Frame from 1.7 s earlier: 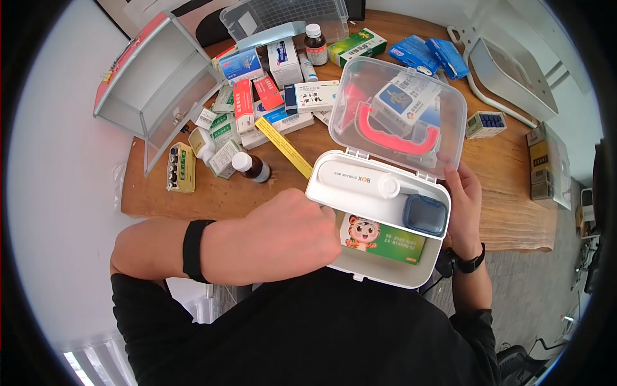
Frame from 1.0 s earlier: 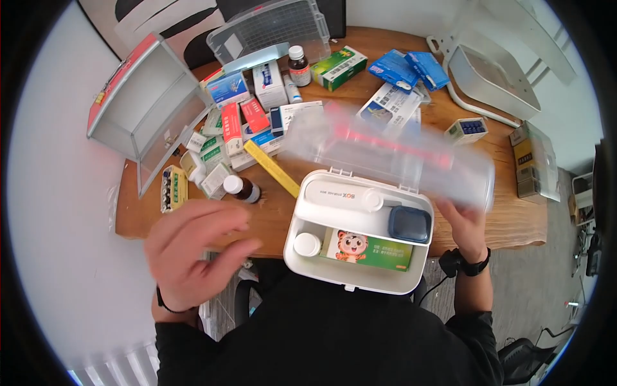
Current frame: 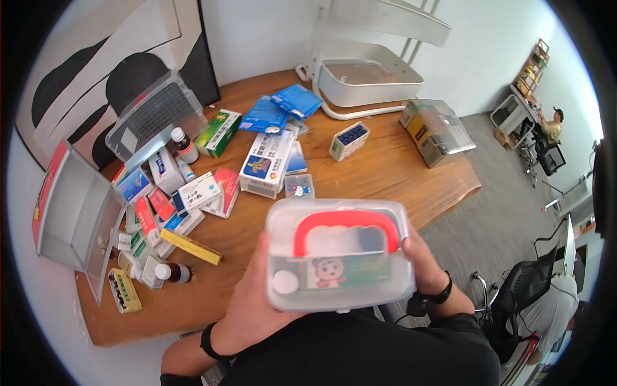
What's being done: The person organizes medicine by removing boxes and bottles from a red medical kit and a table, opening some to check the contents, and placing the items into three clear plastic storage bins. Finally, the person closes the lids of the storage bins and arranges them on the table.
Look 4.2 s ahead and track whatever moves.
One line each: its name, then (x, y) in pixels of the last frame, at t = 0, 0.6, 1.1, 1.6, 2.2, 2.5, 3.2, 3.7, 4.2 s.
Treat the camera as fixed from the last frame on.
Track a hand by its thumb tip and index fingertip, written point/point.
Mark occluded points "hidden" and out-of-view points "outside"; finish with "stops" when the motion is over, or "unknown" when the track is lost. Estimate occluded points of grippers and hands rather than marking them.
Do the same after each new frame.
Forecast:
white storage box with clear lid and red handle: (339, 255) (417, 158) (401, 125) stops
left hand: (315, 304)/(267, 226) (337, 285)/(322, 224) (263, 301)/(248, 265) (252, 299)/(235, 265) (260, 299)/(241, 265) (253, 303)/(234, 270) (235, 308)/(226, 299) stops
right hand: (402, 241)/(378, 206) (452, 164)/(440, 159) (470, 146)/(461, 153) (455, 130)/(460, 133) (452, 180)/(449, 174) (419, 168)/(418, 170) (324, 168)/(323, 157) (185, 107)/(201, 87) (189, 102)/(200, 98)

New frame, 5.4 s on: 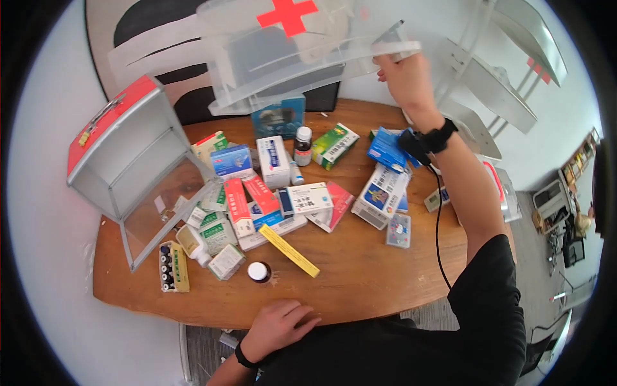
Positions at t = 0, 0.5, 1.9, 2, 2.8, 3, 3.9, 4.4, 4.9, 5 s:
large clear plastic bin with red cross: (304, 46) (435, 229) (372, 280) (368, 278) (323, 277) stops
brown medicine bottle with white cap: (259, 272) (259, 272) (256, 260) (247, 265) (144, 281) (144, 280) (157, 287) stops
left hand: (316, 320)/(309, 313) (344, 357)/(333, 377) (264, 271)/(252, 251) (255, 276)/(240, 256) (156, 286)/(141, 274) (155, 288)/(136, 269) (170, 299)/(158, 289) (175, 301)/(163, 292) (178, 300)/(167, 293) (178, 300)/(168, 293)
right hand: (375, 50)/(383, 53) (512, 222)/(511, 232) (447, 266)/(441, 268) (444, 262)/(440, 266) (404, 269)/(392, 279) (412, 266)/(398, 277) (378, 193)/(401, 173) (389, 182)/(400, 175) stops

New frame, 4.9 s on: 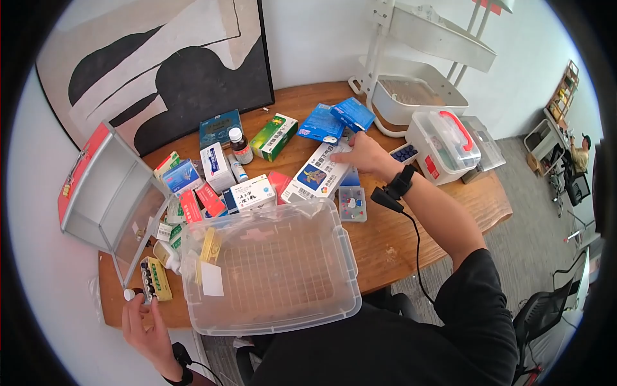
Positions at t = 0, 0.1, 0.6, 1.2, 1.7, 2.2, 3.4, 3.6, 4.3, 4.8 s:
large white medicine box with blue plant picture: (317, 173) (318, 172) (319, 173) (310, 172) (258, 157) (219, 148) (249, 168) (251, 167) (242, 171) (253, 165)
left hand: (151, 302)/(140, 296) (151, 302)/(141, 297) (150, 300)/(139, 296) (151, 295)/(142, 292) (146, 247)/(134, 231) (199, 151)/(208, 153) (181, 189)/(216, 148) (187, 233)/(212, 144) (206, 185)/(205, 149) (188, 201)/(171, 155)
right hand: (331, 158)/(353, 148) (331, 158)/(353, 148) (335, 156)/(343, 162) (333, 155)/(334, 160) (287, 134)/(289, 139) (247, 112)/(251, 118) (305, 140)/(284, 150) (311, 133)/(289, 144) (301, 138)/(281, 140) (308, 136)/(290, 137)

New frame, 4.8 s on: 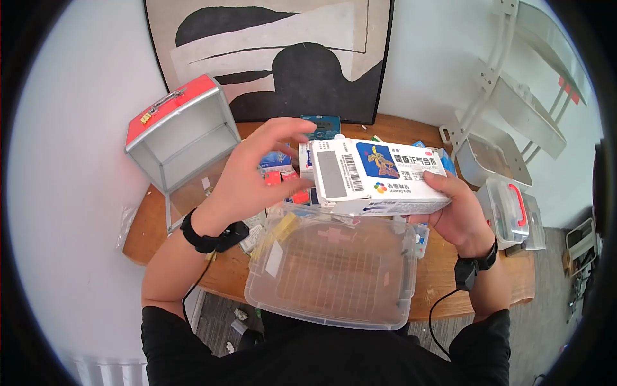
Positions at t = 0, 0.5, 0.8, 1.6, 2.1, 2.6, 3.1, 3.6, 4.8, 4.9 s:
large white medicine box with blue plant picture: (381, 177) (382, 184) (382, 184) (387, 194) (384, 202) (371, 209) (355, 216) (356, 221) (349, 277) (348, 276)
left hand: (313, 183)/(318, 138) (328, 203)/(337, 157) (313, 179)/(321, 158) (322, 216)/(329, 198) (329, 250)/(333, 214) (344, 256)/(351, 174) (330, 257)/(336, 184) (326, 258)/(339, 186) (333, 281)/(330, 261) (332, 281)/(329, 261)
right hand: (427, 171)/(405, 164) (422, 178)/(399, 174) (424, 175)/(399, 173) (422, 184)/(398, 179) (417, 191)/(397, 182) (404, 206)/(400, 181) (428, 205)/(400, 181) (414, 218)/(399, 184) (429, 283)/(430, 258) (427, 295)/(429, 272)

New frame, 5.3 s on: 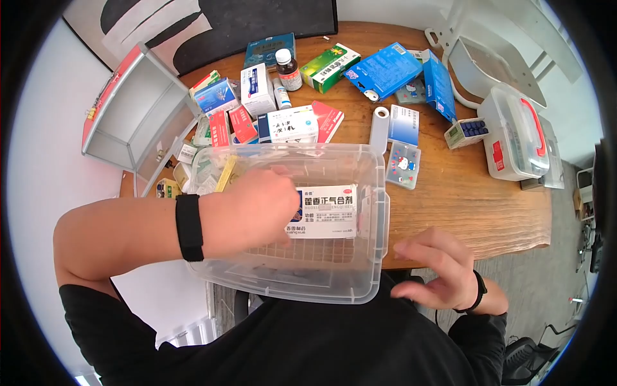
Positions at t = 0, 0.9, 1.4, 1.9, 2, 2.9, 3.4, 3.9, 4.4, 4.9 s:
large clear plastic bin with red cross: (286, 222) (293, 223) (319, 236) (327, 236) (328, 237) (327, 234) (321, 226) (321, 226) (325, 226) (327, 226)
large white medicine box with blue plant picture: (315, 211) (317, 205) (339, 208) stops
green and white granule medicine box: (330, 68) (330, 68) (330, 68) (330, 68) (330, 68) (321, 48) (309, 256) (329, 265) (338, 253) (302, 234)
left hand: (282, 237)/(268, 212) (268, 252)/(260, 247) (238, 304)/(236, 252) (206, 273)/(241, 236) (205, 271)/(242, 235) (219, 270)/(240, 231) (277, 294)/(281, 228) (294, 281)/(292, 237) (302, 278)/(313, 221) (256, 248)/(283, 206)
right hand: (387, 291)/(394, 247) (370, 285)/(369, 262) (404, 307)/(424, 256) (373, 78)/(363, 52) (348, 70)/(325, 43) (337, 75)/(311, 26) (340, 278)/(307, 204) (401, 301)/(421, 247) (386, 327)/(400, 275) (389, 320)/(396, 273)

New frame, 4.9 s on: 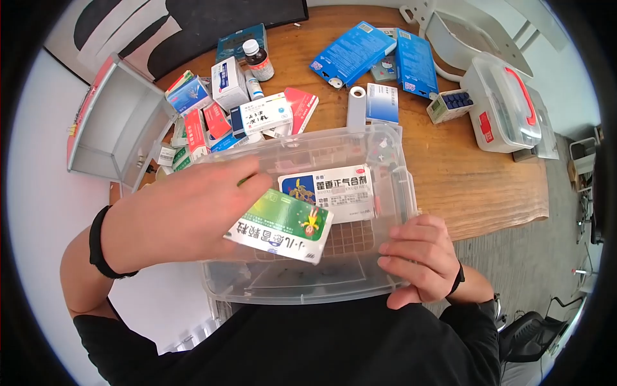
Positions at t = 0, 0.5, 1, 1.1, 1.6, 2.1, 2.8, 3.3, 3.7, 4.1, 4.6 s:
large clear plastic bin with red cross: (308, 214) (305, 215) (301, 219) (302, 219) (304, 219) (308, 217) (328, 219) (334, 213) (335, 212) (336, 205) (342, 211)
green and white granule medicine box: (281, 225) (264, 229) (266, 243) (266, 243) (263, 218) stops
left hand: (233, 244)/(255, 197) (223, 229)/(262, 208) (240, 223)/(258, 211) (242, 224)/(253, 215) (234, 279)/(241, 239) (250, 292)/(233, 266) (270, 274)/(252, 221) (270, 267)/(251, 223) (270, 266)/(249, 222) (265, 266)/(241, 222) (262, 267)/(240, 220)
right hand: (379, 311)/(382, 259) (379, 307)/(381, 259) (382, 302)/(380, 257) (383, 302)/(380, 256) (387, 307)/(388, 265) (432, 143)/(437, 120) (402, 112)/(405, 92) (393, 123)/(388, 98) (385, 116)/(380, 95) (228, 66)/(255, 52) (209, 96)/(240, 83)

